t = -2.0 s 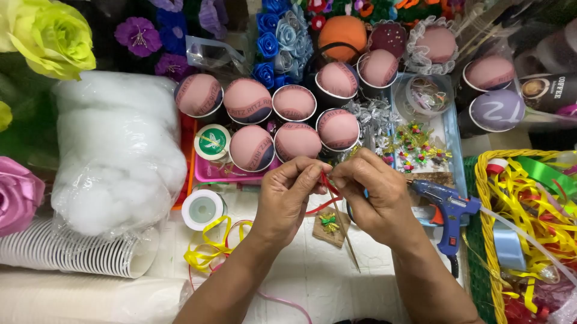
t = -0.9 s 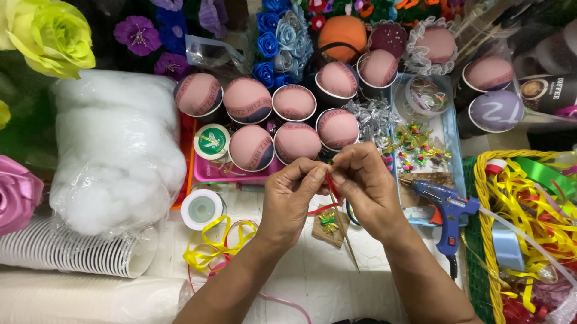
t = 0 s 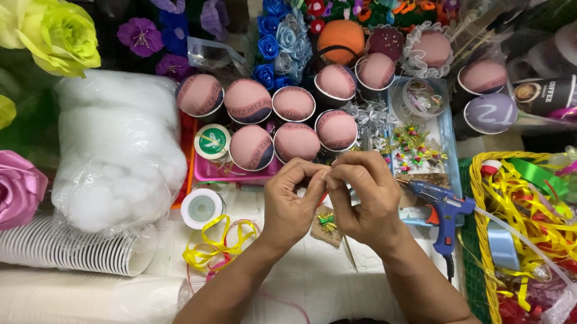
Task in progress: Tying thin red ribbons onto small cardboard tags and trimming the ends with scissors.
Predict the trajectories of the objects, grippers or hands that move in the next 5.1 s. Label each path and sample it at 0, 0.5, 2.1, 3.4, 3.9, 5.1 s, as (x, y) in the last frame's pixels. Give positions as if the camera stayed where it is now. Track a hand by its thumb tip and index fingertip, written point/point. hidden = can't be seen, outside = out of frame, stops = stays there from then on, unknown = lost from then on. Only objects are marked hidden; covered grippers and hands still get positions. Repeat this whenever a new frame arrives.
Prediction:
thin red ribbon: (325, 193) (339, 189) (320, 188) (336, 199) (334, 206) (330, 193)
left hand: (327, 172)/(331, 171) (337, 179)/(341, 177) (313, 173)/(322, 177) (333, 193)/(339, 195) (333, 200)/(338, 200) (329, 191)/(334, 188)
right hand: (329, 174)/(328, 173) (347, 178)/(346, 177) (562, 210)/(555, 223) (345, 189)/(339, 192) (340, 196)/(337, 196) (339, 178)/(334, 182)

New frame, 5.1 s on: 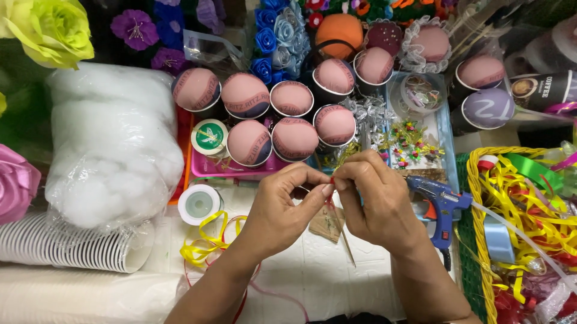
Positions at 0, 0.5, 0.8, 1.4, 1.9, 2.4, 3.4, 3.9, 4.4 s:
thin red ribbon: (331, 189) (324, 193) (323, 198) (320, 196) (324, 200) (319, 198) (309, 174) stops
sewing needle with thread: hidden hidden hidden hidden hidden (331, 176) (317, 152) (320, 160) (324, 167)
left hand: (329, 187)/(335, 183) (321, 185)/(330, 183) (326, 182)/(331, 183) (319, 178)/(323, 180) (326, 186)/(332, 191) (321, 180)/(327, 183) (300, 153)/(306, 158) (292, 146)/(299, 155) (293, 143)/(299, 144)
right hand: (339, 173)/(335, 177) (339, 178)/(329, 186) (341, 180)/(330, 188) (364, 178)/(347, 163) (350, 183)/(363, 135) (340, 174)/(331, 142) (333, 151)/(326, 155) (337, 153)/(329, 158) (340, 154)/(330, 160)

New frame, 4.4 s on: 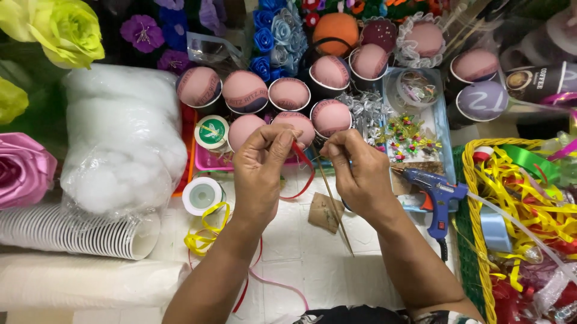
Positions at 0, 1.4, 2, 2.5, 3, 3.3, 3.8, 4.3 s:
thin red ribbon: (306, 162) (298, 185) (301, 186) (299, 187) (302, 188) (302, 186) (315, 189) (320, 171)
sewing needle with thread: (318, 157) (309, 184) (304, 187) (305, 186) (305, 187) hidden hidden hidden
left hand: (287, 133)/(293, 135) (289, 176)/(297, 177) (295, 180)/(300, 186) (294, 183)/(301, 186) (297, 183)/(301, 184) (293, 180)/(300, 180) (310, 185)/(315, 185) (321, 188)/(326, 188)
right hand: (333, 145)/(324, 151) (319, 180)/(311, 182) (316, 187)/(305, 189) (313, 191)/(308, 188) (313, 191)/(309, 188) (315, 187)/(306, 188) (325, 190)/(319, 196) (333, 191)/(324, 194)

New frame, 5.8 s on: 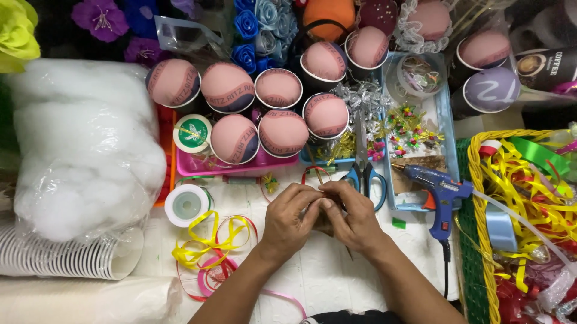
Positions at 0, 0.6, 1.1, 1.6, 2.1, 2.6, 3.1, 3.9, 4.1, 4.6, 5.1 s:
thin red ribbon: (312, 169) (314, 171) (307, 195) (308, 195) (313, 203) (309, 207) (315, 208) (313, 205) stops
sewing needle with thread: hidden (328, 197) (520, 276) (426, 221) (367, 186) hidden hidden (320, 201) stops
left hand: (320, 197)/(323, 197) (321, 198)/(322, 199) (296, 188)/(299, 186) (298, 187)/(302, 186) (308, 197)/(316, 198) (302, 196)/(311, 196) (307, 200)/(315, 201) (308, 197)/(314, 198) stops
right hand: (326, 196)/(320, 187) (347, 201)/(341, 206) outside/(574, 277) unknown

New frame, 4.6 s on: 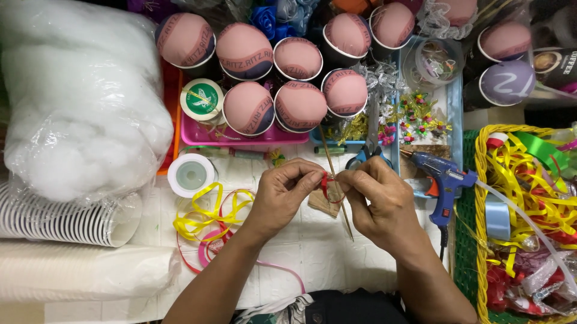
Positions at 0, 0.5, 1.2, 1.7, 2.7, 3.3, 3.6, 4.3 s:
left hand: (320, 172)/(326, 177) (321, 171)/(326, 179) (322, 170)/(327, 178) (321, 172)/(327, 178) (333, 186)/(333, 188) (331, 189)/(331, 191) (333, 189)/(333, 193) (335, 197)/(337, 200)
right hand: (347, 177)/(338, 187) (348, 177)/(338, 187) (347, 177)/(339, 188) (342, 177)/(334, 188) (337, 191)/(331, 192) (339, 192)/(333, 194) (340, 193)/(335, 195) (340, 198)/(336, 201)

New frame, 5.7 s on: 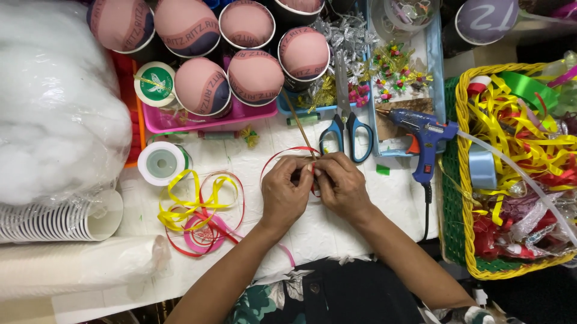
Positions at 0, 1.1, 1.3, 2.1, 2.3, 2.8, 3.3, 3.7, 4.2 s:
thin red ribbon: (298, 149) (297, 149) (298, 149) (291, 148) (288, 147) (285, 148) (287, 148) (302, 149) (295, 162)
left hand: (309, 166)/(310, 170) (309, 169)/(311, 170) (310, 169)/(312, 170) (301, 168)/(304, 168) (301, 168)/(303, 169) (302, 170)/(305, 174) (307, 169)/(307, 173) (291, 161)/(294, 165) (279, 154)/(282, 156)
right hand: (318, 167)/(313, 167) (323, 166)/(315, 163) (324, 166)/(315, 163) (303, 168)/(301, 162) (301, 165)/(298, 165) (303, 167)/(304, 173) (300, 167)/(299, 173) (410, 165)/(409, 164) unknown

